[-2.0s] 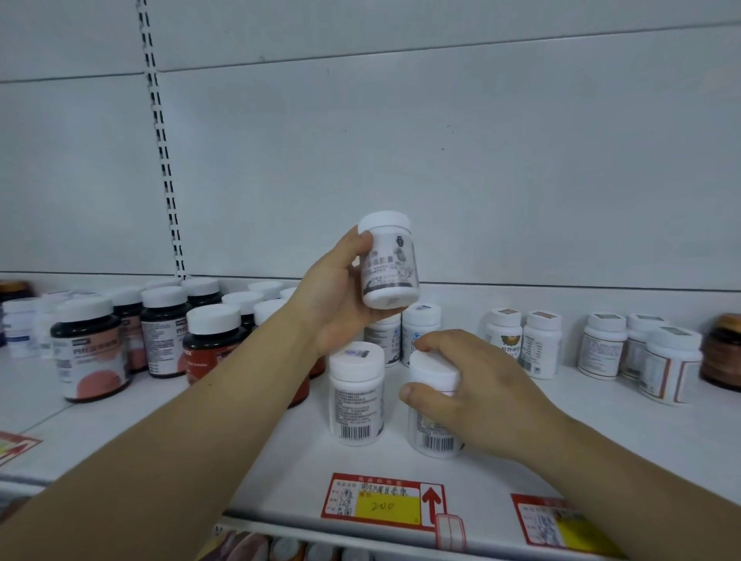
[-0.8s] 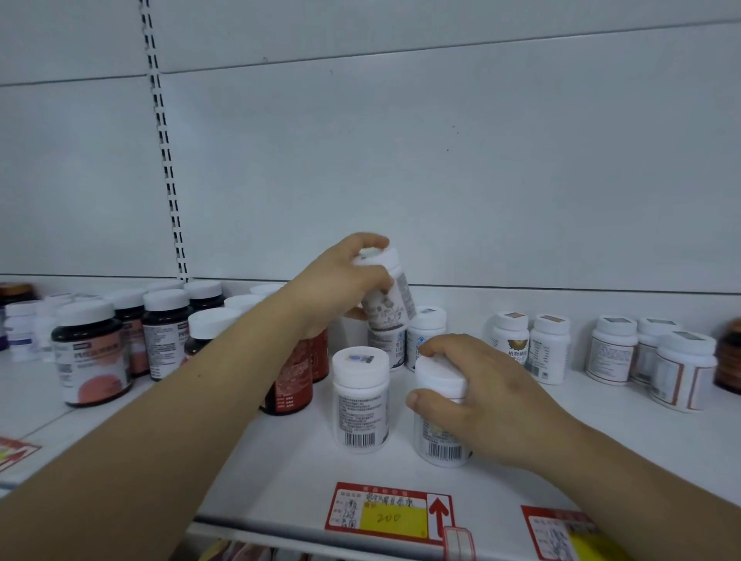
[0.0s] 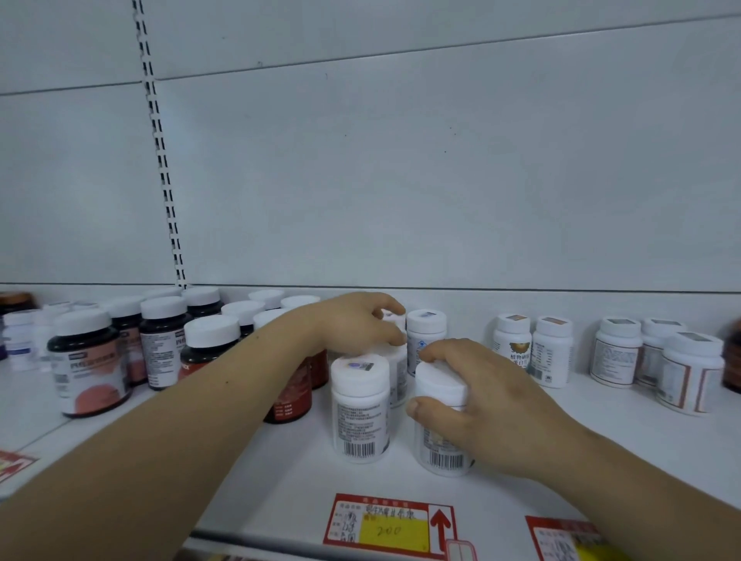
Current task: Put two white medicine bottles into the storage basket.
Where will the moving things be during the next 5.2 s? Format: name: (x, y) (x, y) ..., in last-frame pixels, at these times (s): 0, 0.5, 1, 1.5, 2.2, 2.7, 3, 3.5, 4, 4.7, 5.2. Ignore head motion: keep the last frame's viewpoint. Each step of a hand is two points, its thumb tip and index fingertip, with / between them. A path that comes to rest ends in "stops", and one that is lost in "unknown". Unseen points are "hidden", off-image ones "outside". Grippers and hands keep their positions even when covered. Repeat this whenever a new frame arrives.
white medicine bottle: (394, 320) (396, 296) (399, 268) (354, 263) (361, 266) (341, 274) (332, 276) (352, 277) (358, 272) (344, 280) (345, 292)
white medicine bottle: (425, 333) (425, 333) (425, 333) (425, 333) (425, 333) (425, 333) (417, 343) (454, 268) (457, 272) (461, 277) (444, 287)
left hand: (407, 333)/(408, 307) (410, 319)/(408, 302) (394, 247)/(391, 223) (312, 216)/(371, 228) (344, 231)/(383, 244) (333, 238)/(360, 249) (324, 245)/(354, 250) (356, 248)/(364, 238) (357, 241)/(366, 235) (341, 233)/(375, 254) (330, 240)/(359, 267)
right hand: (406, 398)/(410, 348) (405, 399)/(408, 351) (406, 401)/(409, 357) (405, 406)/(414, 373) (407, 395)/(414, 365) (411, 322)/(415, 300) (412, 325)/(423, 313) (461, 235)/(442, 230) (447, 224)/(428, 237) (447, 231)/(435, 235) (449, 234)/(435, 255)

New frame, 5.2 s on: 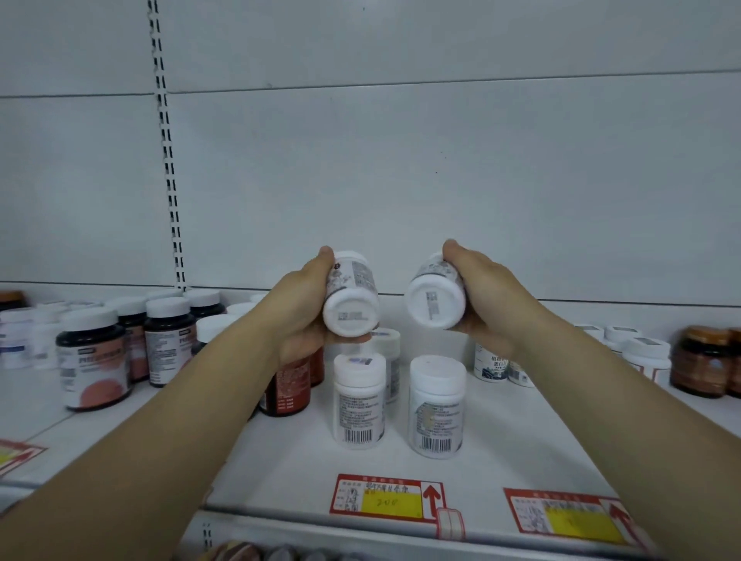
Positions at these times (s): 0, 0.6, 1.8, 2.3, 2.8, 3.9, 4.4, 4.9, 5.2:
white medicine bottle: (387, 360) (387, 360) (387, 360) (386, 372) (386, 382) (389, 383) hidden hidden hidden
white medicine bottle: (351, 294) (378, 294) (377, 328) (377, 328) hidden hidden hidden hidden hidden
white medicine bottle: (437, 291) (437, 325) (433, 334) (433, 334) (433, 334) hidden hidden hidden hidden
white medicine bottle: (359, 400) (359, 400) (359, 400) (416, 396) (425, 364) stops
white medicine bottle: (437, 406) (437, 406) (437, 406) (480, 391) (473, 388) (397, 327) outside outside outside
left hand: (335, 248)/(359, 273) (385, 276)/(386, 254) (411, 335)/(407, 303) (436, 389)/(436, 334) (428, 362)/(420, 322) (392, 372)/(374, 317) outside outside outside
right hand: (441, 246)/(429, 264) (428, 319)/(432, 290) (418, 315)/(417, 322) (461, 378)/(460, 352) (449, 385)/(457, 359) (380, 313)/(387, 266) outside outside outside

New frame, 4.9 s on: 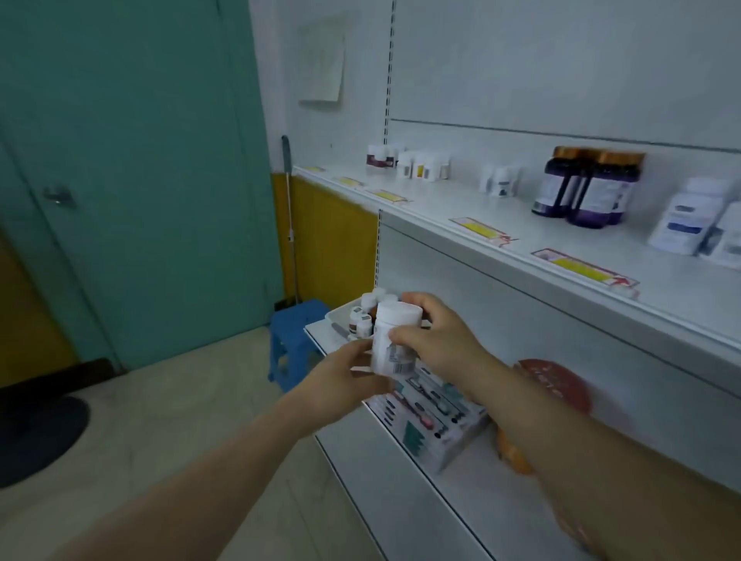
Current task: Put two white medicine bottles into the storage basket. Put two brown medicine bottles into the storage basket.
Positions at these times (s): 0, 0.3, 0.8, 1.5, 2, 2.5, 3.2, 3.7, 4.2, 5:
white medicine bottle: (395, 339) (366, 306) (347, 296) (363, 332) (359, 326) hidden hidden hidden hidden hidden
left hand: (394, 383)/(394, 349) (361, 335)/(364, 319) (334, 321)/(335, 297) (346, 333)/(349, 309) (339, 327)/(346, 314) (332, 311)/(359, 307) unknown
right hand: (392, 330)/(397, 294) (364, 300)/(371, 278) (343, 299)/(354, 286) (360, 335)/(377, 325) (359, 327)/(378, 320) (359, 299)/(393, 299) unknown

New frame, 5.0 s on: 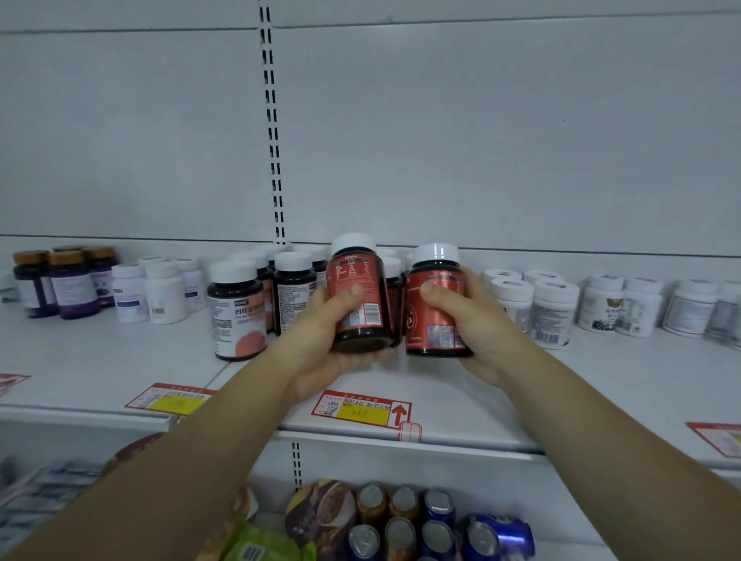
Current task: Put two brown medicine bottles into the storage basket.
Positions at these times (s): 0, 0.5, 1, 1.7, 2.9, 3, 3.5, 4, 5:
brown Fe bottle with red label: (358, 293) (358, 288) (366, 289) (358, 293) (359, 296) (360, 295) (359, 296) (351, 291) (370, 332)
brown Fe bottle with red label: (437, 300) (438, 295) (441, 293) (439, 294) (445, 294) (440, 296) (439, 291) (445, 288) (432, 330)
left hand: (365, 289)/(370, 283) (367, 295)/(362, 278) (363, 291)/(372, 285) (354, 282)/(368, 285) (370, 314)/(342, 241) (358, 289)/(330, 235) (345, 270)/(347, 241) (321, 263)/(343, 247) (356, 281)/(345, 239)
right hand: (417, 288)/(423, 269) (428, 284)/(426, 263) (428, 284)/(421, 264) (431, 272)/(418, 272) (423, 309)/(450, 237) (439, 283)/(485, 218) (441, 287)/(449, 231) (447, 264)/(450, 240) (439, 272)/(455, 241)

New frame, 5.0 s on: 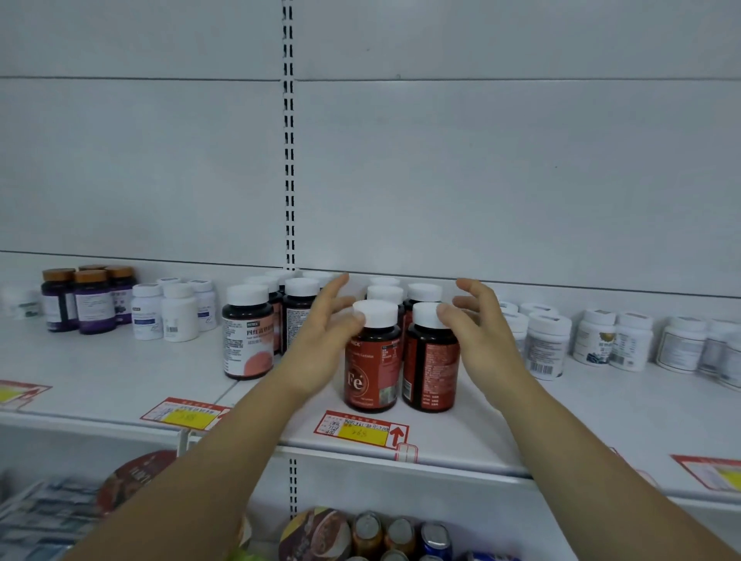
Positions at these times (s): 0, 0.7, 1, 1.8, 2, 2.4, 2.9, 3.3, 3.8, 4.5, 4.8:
brown Fe bottle with red label: (386, 300) (386, 300) (387, 298) (377, 253) (372, 248) (358, 230) (356, 225) (362, 228) (366, 220) (360, 220) (354, 212)
brown Fe bottle with red label: (423, 300) (423, 300) (418, 302) (435, 255) (437, 250) (439, 237) (433, 233) (431, 233) (436, 231) (427, 218) (430, 210)
left hand: (361, 308)/(352, 270) (394, 288)/(393, 272) (391, 292)/(390, 284) (382, 234)/(381, 191) (384, 246)/(357, 186) (354, 196)/(373, 212) (353, 215)/(369, 220) (361, 222)/(366, 216) (351, 208)/(372, 214) (364, 257)/(357, 162) (362, 251)/(354, 149)
right hand: (438, 303)/(453, 274) (412, 282)/(420, 262) (407, 287)/(414, 281) (419, 228)/(436, 190) (422, 234)/(450, 187) (445, 206)/(425, 194) (421, 219)/(440, 180) (425, 215)/(439, 180) (415, 220)/(432, 190) (421, 247)/(436, 173) (412, 251)/(437, 172)

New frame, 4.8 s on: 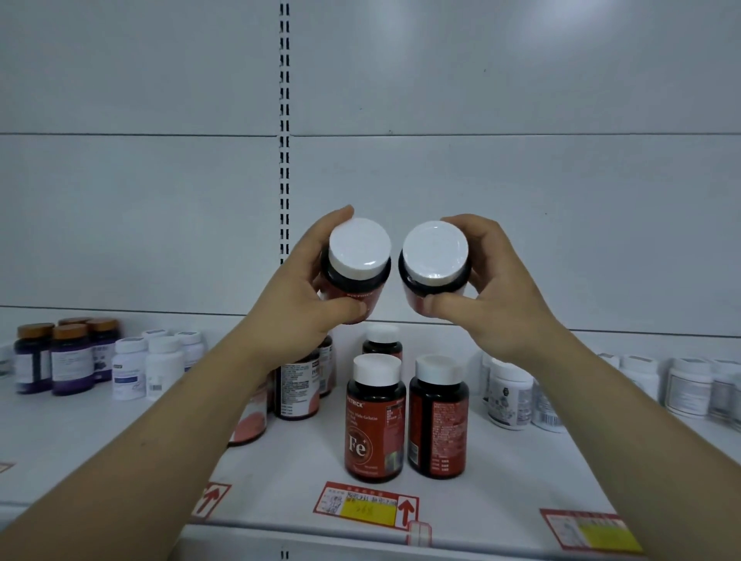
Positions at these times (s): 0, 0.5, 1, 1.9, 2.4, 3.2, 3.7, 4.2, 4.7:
brown Fe bottle with red label: (355, 268) (370, 276) (366, 268) (368, 285) (380, 330) (385, 349) hidden hidden hidden
brown Fe bottle with red label: (435, 267) (442, 279) (438, 275) (441, 281) (434, 329) (415, 359) (423, 351) (423, 351) hidden
brown Fe bottle with red label: (382, 344) (382, 344) (382, 344) (382, 344) (382, 344) (382, 344) (382, 344) (386, 327) (424, 292)
left hand: (363, 306)/(355, 208) (353, 241)/(361, 215) (352, 226)/(372, 226) (378, 278)/(362, 238) (386, 345)/(398, 282) (392, 355)/(396, 334) (407, 347)/(394, 323) (409, 354)/(405, 346) (419, 354)/(388, 296)
right hand: (415, 305)/(439, 228) (447, 236)/(450, 197) (422, 258)/(427, 217) (429, 278)/(461, 229) (422, 334)/(440, 298) (412, 340)/(416, 337) (388, 325)/(388, 307) (380, 310)/(383, 305) (443, 236)/(431, 238)

